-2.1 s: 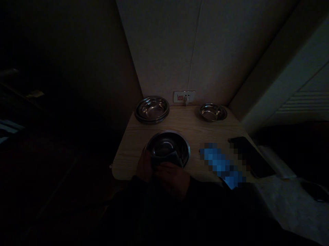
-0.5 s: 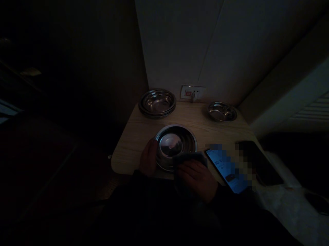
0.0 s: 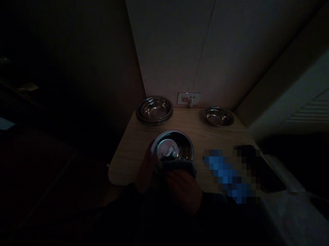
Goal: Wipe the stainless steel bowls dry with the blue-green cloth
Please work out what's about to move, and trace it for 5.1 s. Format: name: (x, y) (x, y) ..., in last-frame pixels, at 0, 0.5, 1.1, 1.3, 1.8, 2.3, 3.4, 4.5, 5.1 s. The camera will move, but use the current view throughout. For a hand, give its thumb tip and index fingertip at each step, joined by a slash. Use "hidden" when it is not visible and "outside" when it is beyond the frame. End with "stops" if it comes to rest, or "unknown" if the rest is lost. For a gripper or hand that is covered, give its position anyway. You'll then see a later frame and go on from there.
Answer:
stainless steel bowl: (172, 152) (169, 155) (171, 156) (173, 157) (174, 155) (175, 155) (172, 160) (174, 162) (169, 157)
blue-green cloth: (178, 169) (187, 167) (187, 170) (190, 170) (178, 166) (182, 164) (196, 168) (188, 169) (170, 171)
left hand: (154, 152)/(155, 144) (149, 146)/(156, 146) (150, 151)/(158, 148) (152, 155)/(157, 148) (155, 161)/(159, 147) (153, 159)/(156, 151) (150, 160)/(153, 154) (152, 161)/(153, 155) (147, 156)/(153, 152)
right hand: (167, 184)/(161, 179) (181, 183)/(173, 178) (181, 186)/(174, 181) (183, 184)/(176, 179) (170, 179)/(164, 176) (173, 181)/(169, 179) (188, 180)/(182, 176) (175, 191)/(172, 187) (161, 184)/(158, 180)

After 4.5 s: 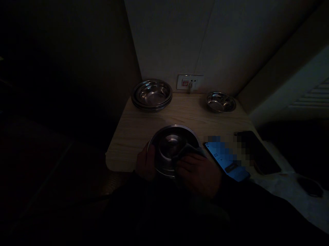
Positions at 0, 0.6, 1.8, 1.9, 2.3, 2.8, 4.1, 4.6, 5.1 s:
stainless steel bowl: (174, 149) (168, 144) (168, 142) (169, 145) (174, 143) (167, 143) (168, 146) (168, 145) (174, 141)
blue-green cloth: (189, 155) (170, 158) (173, 152) (183, 153) (187, 156) (194, 157) (182, 151) (186, 152) (174, 159)
left hand: (151, 148)/(152, 142) (146, 143)/(152, 139) (145, 139)/(152, 141) (148, 138)/(155, 141) (153, 139)/(156, 132) (144, 140)/(147, 134) (146, 147)/(149, 139) (145, 140)/(151, 137) (151, 147)/(152, 136)
right hand: (175, 176)/(172, 173) (161, 170)/(158, 166) (161, 172)/(159, 162) (171, 170)/(167, 164) (180, 170)/(172, 163) (193, 171)/(182, 163) (171, 171)/(166, 166) (183, 168)/(175, 164) (173, 176)/(166, 171)

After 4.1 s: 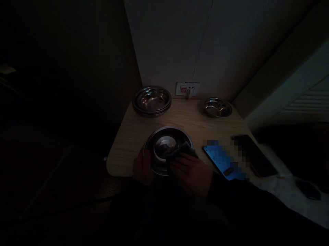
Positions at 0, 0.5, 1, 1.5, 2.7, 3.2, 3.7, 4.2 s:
stainless steel bowl: (168, 150) (168, 149) (174, 145) (177, 144) (170, 148) (173, 146) (169, 150) (172, 152)
blue-green cloth: (181, 154) (185, 155) (174, 163) (190, 156) (184, 151) (179, 157) (183, 154) (199, 152)
left hand: (147, 151)/(150, 143) (146, 144)/(151, 141) (152, 151)/(152, 140) (156, 153)/(156, 143) (154, 158)/(151, 150) (153, 156)/(153, 148) (153, 153)/(153, 147) (155, 150)/(157, 142)
right hand: (171, 174)/(166, 169) (183, 171)/(175, 167) (173, 179)/(166, 175) (184, 172)/(176, 165) (177, 173)/(168, 165) (175, 178)/(166, 169) (175, 172)/(169, 164) (198, 164)/(188, 158)

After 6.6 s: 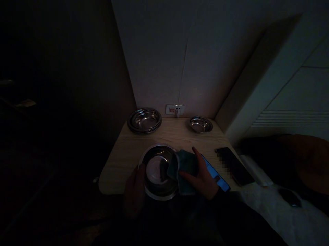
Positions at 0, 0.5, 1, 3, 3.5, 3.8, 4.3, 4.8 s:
stainless steel bowl: (160, 172) (156, 171) (157, 167) (157, 162) (158, 163) (157, 158) (153, 160) (155, 161)
blue-green cloth: (183, 169) (179, 173) hidden (146, 162) (147, 163) (144, 163) (141, 173) (153, 171)
left hand: (141, 164)/(147, 164) (138, 164)/(144, 163) (138, 161)/(144, 160) (136, 161)/(142, 161) (136, 161)/(143, 161) (137, 167)/(140, 161) (139, 166)/(132, 165) (133, 168)/(137, 164)
right hand: (181, 170)/(193, 148) (186, 160)/(183, 155) unknown

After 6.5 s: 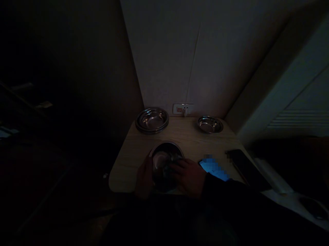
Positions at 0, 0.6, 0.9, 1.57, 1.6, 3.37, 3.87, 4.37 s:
stainless steel bowl: (167, 165) (170, 163) (169, 163) (172, 166) (172, 165) (174, 163) (173, 163) (176, 166)
blue-green cloth: (172, 169) (171, 167) (162, 177) (172, 170) (171, 167) (176, 170) (175, 163) (173, 173)
left hand: (150, 156)/(156, 155) (159, 153)/(161, 147) (153, 158)/(157, 152) (159, 155)/(163, 150) (161, 154)/(164, 149) (159, 153)/(163, 152) (160, 151)/(165, 152) (161, 152)/(167, 155)
right hand: (172, 188)/(167, 179) (173, 176)/(172, 170) (166, 186)/(156, 177) (177, 181)/(169, 173) (179, 178)/(172, 172) (176, 183)/(171, 175) (180, 174)/(178, 166) (180, 187)/(170, 174)

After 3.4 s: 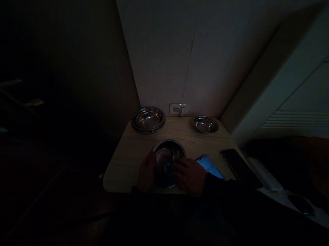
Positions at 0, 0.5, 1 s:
right hand: (171, 182)/(167, 174) (176, 173)/(173, 166) (175, 186)/(166, 174)

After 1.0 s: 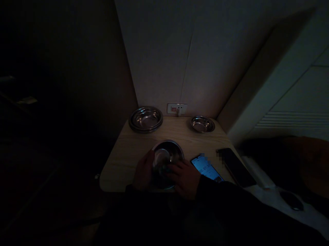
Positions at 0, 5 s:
left hand: (153, 149)/(159, 153) (168, 175)/(168, 167)

